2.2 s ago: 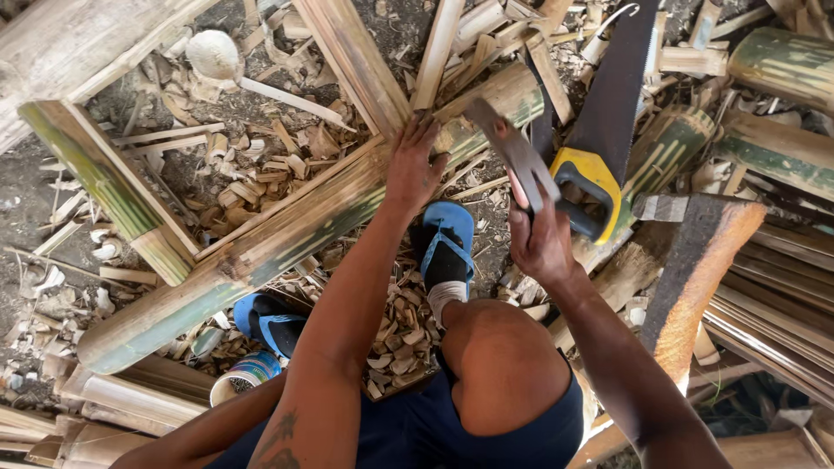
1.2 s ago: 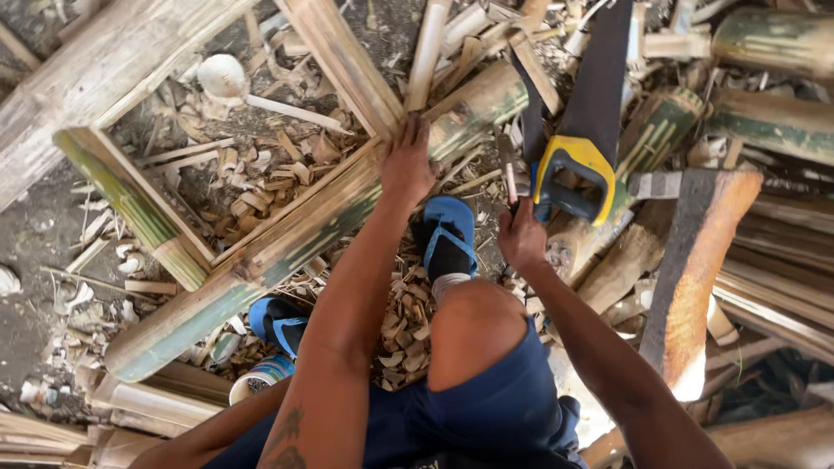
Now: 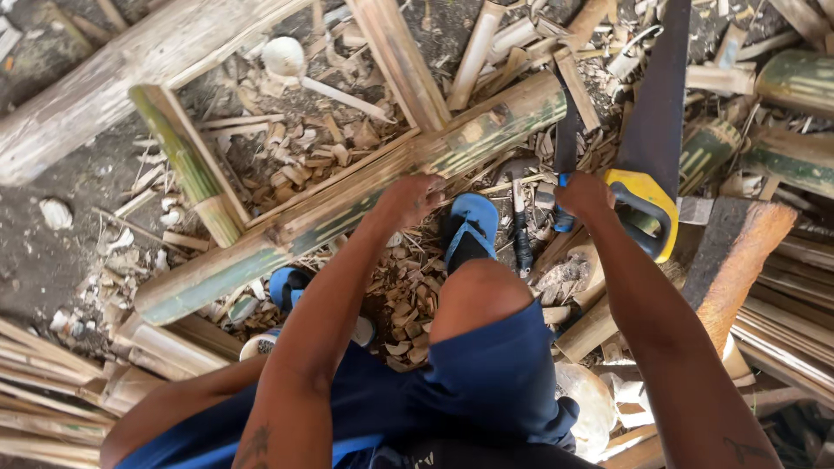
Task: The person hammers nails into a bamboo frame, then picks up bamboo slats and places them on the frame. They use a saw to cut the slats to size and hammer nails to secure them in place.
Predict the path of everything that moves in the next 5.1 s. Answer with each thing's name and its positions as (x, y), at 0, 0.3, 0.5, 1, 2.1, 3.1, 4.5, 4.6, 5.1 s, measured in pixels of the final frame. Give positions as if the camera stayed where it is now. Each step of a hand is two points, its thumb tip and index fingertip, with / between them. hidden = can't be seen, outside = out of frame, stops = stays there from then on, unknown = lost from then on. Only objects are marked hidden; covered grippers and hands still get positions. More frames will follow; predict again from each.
narrow saw with blue handle: (566, 154) (561, 166) (579, 163) (454, 124) (313, 151) stops
flat bamboo slat with pale inner strip: hidden hidden hidden hidden (204, 404) (162, 389) (238, 187) stops
left hand: (442, 198)/(443, 180) (400, 196)/(400, 176) (368, 212)/(367, 193) (222, 206)/(217, 194) (182, 387)/(185, 381) (171, 408)/(171, 398) (231, 212)/(262, 191) (229, 210)/(260, 191) (249, 222)/(255, 200)
right hand: (559, 194)/(576, 186) (545, 206)/(577, 178) (553, 199)/(581, 178) (469, 140)/(473, 102) (244, 287)/(234, 274) (239, 306)/(228, 294) (277, 261)/(293, 263) (277, 265)/(291, 271) (282, 265)/(299, 271)

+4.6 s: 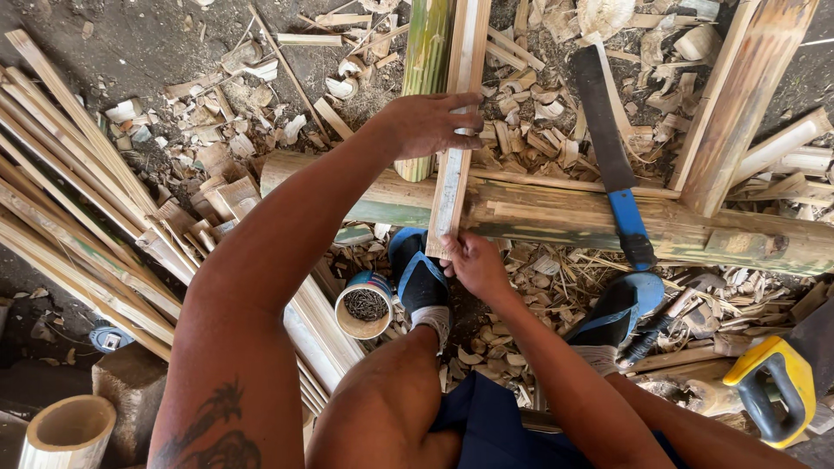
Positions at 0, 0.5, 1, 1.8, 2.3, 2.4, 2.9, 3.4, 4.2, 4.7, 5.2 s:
narrow saw with blue handle: (616, 169) (616, 169) (616, 169) (623, 179) (702, 273) (703, 282) (669, 235) (666, 239) (700, 232) (733, 227) (747, 243)
flat bamboo slat with pale inner strip: (461, 117) (462, 112) (464, 98) (478, 97) (637, 279) (641, 287) (635, 281) (658, 299) (701, 326) (711, 309) (755, 291)
left hand: (431, 136)/(486, 143) (458, 174)/(477, 151) (460, 165)/(471, 155) (479, 175)/(479, 149) (670, 238)/(641, 223) (669, 242)/(637, 227) (659, 234)/(624, 221) (556, 289)/(567, 242) (619, 320)/(611, 292) (613, 321)/(610, 295) (646, 298)/(649, 269)
right hand: (444, 233)/(442, 240) (442, 232)/(445, 242) (451, 232)/(471, 251) (618, 244)/(647, 219) (682, 312)/(705, 292) (687, 315)/(712, 297) (662, 299)/(680, 285) (665, 295)/(682, 287) (700, 283)/(726, 277) (732, 292)/(765, 287) (752, 289)/(778, 290)

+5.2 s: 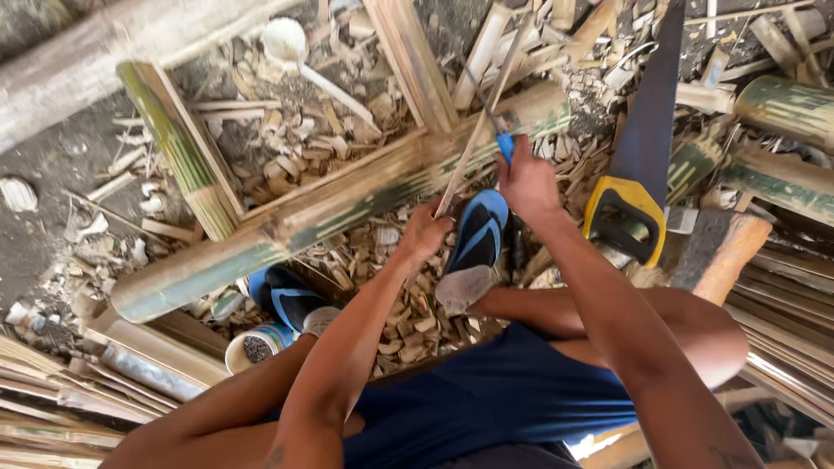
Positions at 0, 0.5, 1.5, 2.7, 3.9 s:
flat bamboo slat with pale inner strip: (465, 159) (463, 165) (347, 168) (216, 145) (210, 131)
left hand: (450, 212)/(448, 188) (439, 225)/(439, 212) (348, 193)/(361, 146) (231, 212)/(215, 177) (431, 220)/(439, 196)
right hand: (500, 157)/(518, 146) (502, 176)/(518, 170) (437, 161)/(440, 155) (235, 188)/(247, 181) (513, 200)/(532, 190)

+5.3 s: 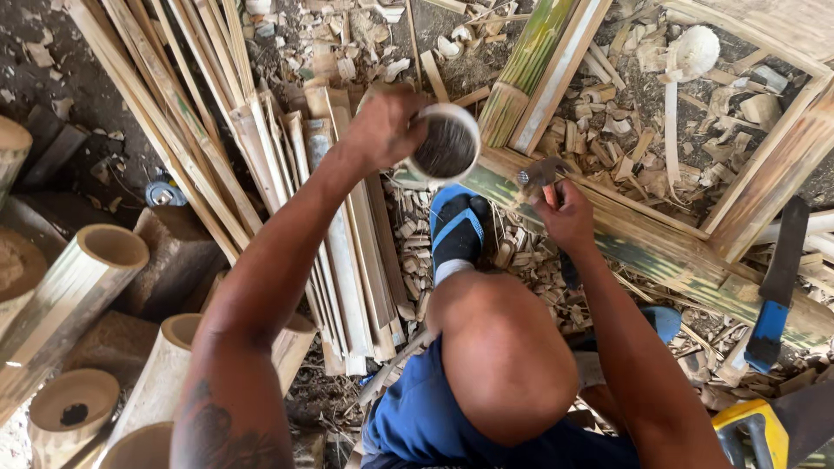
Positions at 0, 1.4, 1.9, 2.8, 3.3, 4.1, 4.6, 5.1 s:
claw hammer: (554, 211) (564, 189) (563, 191) (564, 191) (574, 167) (577, 181) (574, 179) (555, 164)
flat bamboo slat with pale inner strip: (563, 68) (563, 68) (564, 64) (566, 62) (566, 62) (633, 91) (613, 87) (567, 70)
cup of nails: (440, 143) (472, 60) stops
left hand: (413, 124)/(426, 115) (483, 61)/(488, 54) (519, 134)/(525, 132) (501, 143)/(519, 140) (498, 140)/(512, 135) (509, 150)/(513, 153) (513, 145)/(517, 140) (496, 100)/(504, 102)
right hand: (535, 200)/(550, 201) (560, 169)/(567, 175) (562, 168)/(568, 171) (561, 165)/(570, 172) (569, 152)/(586, 148) (576, 158)/(613, 150) (564, 156)/(589, 147) (540, 143)/(560, 136)

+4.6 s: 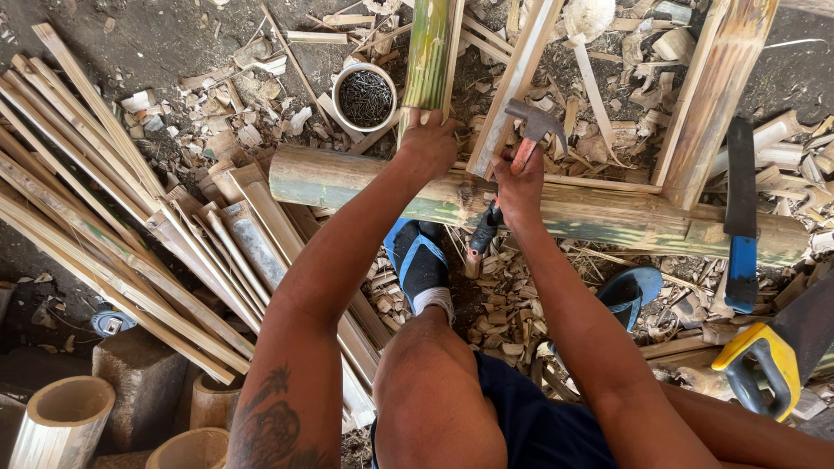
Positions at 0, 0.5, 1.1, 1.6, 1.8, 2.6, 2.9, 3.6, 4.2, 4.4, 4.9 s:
claw hammer: (511, 176) (486, 168) (482, 165) (509, 204) (506, 207) (509, 217) (513, 219) (509, 214) (502, 192) (493, 156) (490, 155)
flat bamboo slat with pale inner strip: (515, 81) (463, 78) (461, 77) (463, 81) (461, 80) (461, 77) (461, 82) (461, 77) (461, 74) (460, 64) (460, 64)
left hand: (438, 165)/(441, 156) (404, 128)/(412, 127) (418, 146)/(433, 137) (445, 169)/(454, 161) (444, 170)/(452, 163) (449, 144)/(474, 128) (451, 150)/(476, 122) (447, 148)/(477, 117) (450, 149)/(474, 107) (395, 109)/(404, 97) (371, 96)/(372, 98)
right hand: (493, 157)/(515, 140) (465, 153)/(482, 140) (460, 144)/(476, 132) (499, 227)/(508, 230) (506, 232)/(510, 218) (508, 242)/(517, 234) (505, 241)/(516, 223) (501, 227)/(509, 212) (501, 212)/(510, 207) (486, 178)/(495, 179) (478, 172)/(490, 176)

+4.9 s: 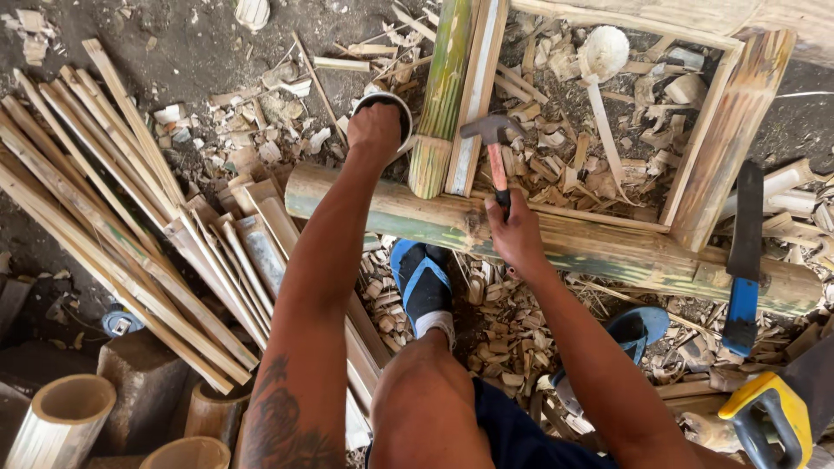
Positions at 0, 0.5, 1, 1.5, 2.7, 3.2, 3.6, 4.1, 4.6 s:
claw hammer: (500, 185) (521, 163) (555, 29) (535, 43) (540, 37) (561, 44) (534, 40) (506, 153) (503, 151)
left hand: (389, 121)/(389, 124) (419, 64)/(426, 65) outside (488, 1)/outside (490, 82)/(491, 29) (489, 85)/(492, 32) (490, 85)/(491, 32) (383, 134)/(381, 130) (380, 121)/(378, 120)
right hand: (488, 201)/(500, 205) (511, 181)/(512, 190) (553, 61)/(560, 51) (533, 76)/(540, 78) (542, 76)/(545, 75) (551, 54)/(558, 36) (538, 74)/(540, 79) (495, 169)/(491, 179) (493, 164)/(491, 176)

